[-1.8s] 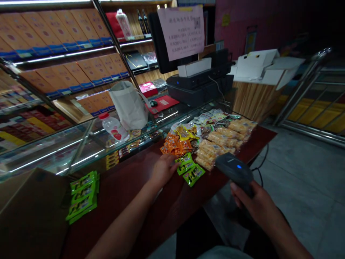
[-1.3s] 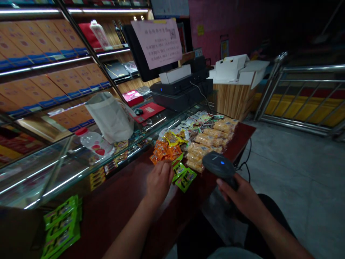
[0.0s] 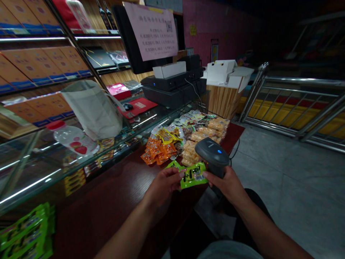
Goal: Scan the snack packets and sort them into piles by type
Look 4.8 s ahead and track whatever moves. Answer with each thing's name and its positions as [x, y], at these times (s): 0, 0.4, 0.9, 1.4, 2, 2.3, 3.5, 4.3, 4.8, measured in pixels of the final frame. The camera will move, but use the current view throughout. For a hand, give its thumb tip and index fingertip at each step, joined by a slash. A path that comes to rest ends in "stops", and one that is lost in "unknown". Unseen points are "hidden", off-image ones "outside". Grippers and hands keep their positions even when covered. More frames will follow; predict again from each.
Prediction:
black handheld barcode scanner: [214, 155] [205, 161] [201, 166] [210, 164] [219, 163] [219, 164] [222, 164] [223, 160] [202, 165]
green snack packet: [193, 175] [171, 154] [172, 154] [171, 155] [112, 221] [121, 216] [28, 237] hidden hidden
green snack packet: [174, 166] [174, 166] [174, 166] [174, 166] [174, 166] [174, 166] [174, 166] [169, 172] [172, 175]
left hand: [185, 174]/[181, 175] [168, 159]/[163, 161] [168, 160]/[163, 161] [166, 160]/[162, 162] [104, 220]/[98, 224] [110, 233]/[120, 208] outside/[32, 235] [166, 179]/[163, 173] [167, 176]/[163, 178]
right hand: [201, 171]/[206, 170] [203, 175]/[205, 180] [199, 181]/[205, 184] unknown

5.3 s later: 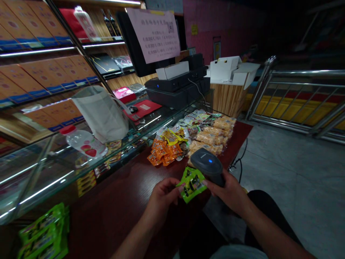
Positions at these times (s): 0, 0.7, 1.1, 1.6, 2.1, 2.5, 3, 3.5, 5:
black handheld barcode scanner: [208, 165] [201, 174] [200, 177] [207, 180] [220, 174] [220, 174] [222, 174] [225, 175] [205, 172]
green snack packet: [192, 187] [170, 166] [171, 167] [166, 168] [121, 222] [123, 215] [46, 231] [46, 231] hidden
green snack packet: [188, 173] [188, 173] [188, 173] [188, 173] [188, 173] [188, 173] [188, 173] [188, 173] [173, 180]
left hand: [184, 187]/[181, 187] [164, 172]/[162, 171] [165, 172]/[163, 171] [161, 172]/[159, 173] [114, 217]/[113, 216] [119, 234]/[126, 211] [31, 242]/[42, 226] [33, 246]/[46, 230] [170, 180]/[169, 185]
right hand: [204, 180]/[207, 176] [200, 189]/[197, 176] [201, 192]/[198, 179] [207, 195]/[205, 183] [220, 193]/[223, 191] [220, 194]/[226, 193] [222, 193]/[225, 190] [224, 191]/[229, 192] [202, 186]/[203, 179]

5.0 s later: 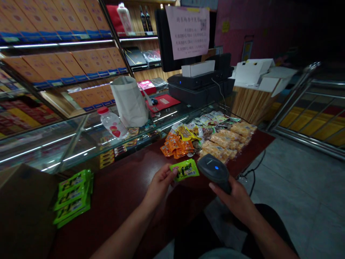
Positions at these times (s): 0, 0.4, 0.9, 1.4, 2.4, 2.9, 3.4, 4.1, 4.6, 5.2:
black handheld barcode scanner: [215, 170] [214, 165] [222, 166] [214, 177] [224, 183] [229, 180] [237, 176] [238, 177] [237, 175] [239, 172]
green snack packet: [184, 170] [196, 186] [180, 164] [176, 159] [155, 167] [123, 204] [80, 191] [76, 186] hidden hidden
left hand: [181, 170]/[179, 174] [192, 183]/[187, 183] [174, 166]/[172, 167] [170, 162]/[168, 162] [148, 166]/[146, 167] [116, 208]/[118, 193] [88, 198]/[95, 184] [75, 194]/[81, 179] [100, 182]/[99, 163] [172, 150]/[175, 142]
right hand: [210, 183]/[211, 177] [206, 181]/[209, 175] [214, 179]/[217, 185] [210, 191]/[214, 193] [222, 201]/[226, 202] [226, 197]/[234, 206] [233, 195]/[239, 205] [234, 193]/[240, 205] [234, 189]/[239, 201] [235, 186]/[237, 189]

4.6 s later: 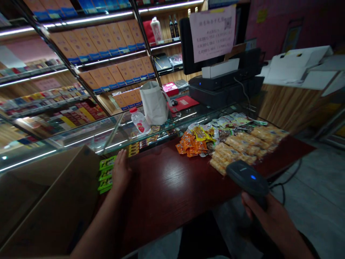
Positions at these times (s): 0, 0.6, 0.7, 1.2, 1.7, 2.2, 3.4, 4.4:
black handheld barcode scanner: [249, 180] [251, 178] [249, 176] [224, 161] [212, 154] [222, 157] [209, 169] [225, 160]
orange snack packet: hidden hidden [187, 137] [186, 156] [194, 172] [199, 179] [191, 198] [203, 185]
left hand: [128, 165]/[128, 150] [186, 147]/[189, 140] [185, 145]/[188, 139] [180, 158]/[180, 156] [182, 172]/[186, 173] [191, 184]/[192, 179] [188, 181]/[188, 185] [198, 196]/[199, 196]
right hand: [242, 193]/[248, 206] [244, 190]/[247, 194] [241, 188]/[244, 192] [218, 170]/[221, 182] [199, 166]/[208, 168] [204, 169]/[211, 166] [197, 184]/[202, 182] [209, 173]/[214, 172]

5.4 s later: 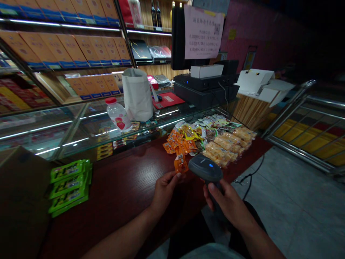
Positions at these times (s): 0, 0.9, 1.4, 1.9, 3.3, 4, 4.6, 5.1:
black handheld barcode scanner: [206, 169] [220, 174] [225, 177] [227, 178] [244, 170] [231, 167] [231, 156] [240, 158]
orange snack packet: [181, 164] [127, 184] [76, 249] [71, 232] [85, 215] stops
orange snack packet: hidden hidden hidden hidden [180, 138] [211, 158] [249, 175] [227, 158]
left hand: [183, 174]/[184, 174] [130, 186]/[129, 191] [67, 255]/outside [78, 230]/[87, 217] [176, 145]/[169, 135] [195, 169]/[184, 149] [217, 190]/[209, 186] [203, 173]/[197, 173]
right hand: [207, 182]/[206, 193] [220, 188]/[217, 195] [227, 191]/[224, 204] [229, 192]/[227, 206] [246, 179]/[234, 182] [231, 176]/[225, 185] [223, 169]/[220, 164] [235, 168]/[229, 172]

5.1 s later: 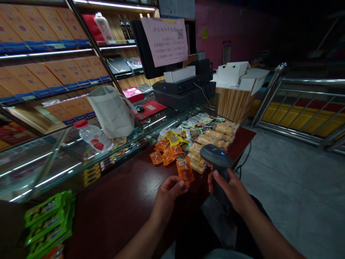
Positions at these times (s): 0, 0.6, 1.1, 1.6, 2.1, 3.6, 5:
black handheld barcode scanner: [217, 158] [206, 172] [206, 175] [219, 177] [213, 179] [219, 175] [211, 168]
orange snack packet: [185, 170] [178, 167] [179, 168] [141, 200] outside outside outside
orange snack packet: [156, 158] [156, 158] [156, 158] [156, 158] [156, 158] [155, 160] [169, 166]
left hand: [185, 182]/[181, 182] [178, 178]/[175, 177] [178, 179]/[175, 179] [148, 205]/[144, 208] outside [159, 160]/[153, 161] [171, 172]/[167, 175]
right hand: [212, 170]/[211, 174] [202, 186]/[207, 192] [203, 191]/[205, 193] [219, 195]/[225, 210] [214, 200]/[223, 214] [216, 191]/[220, 201] [207, 182]/[210, 188]

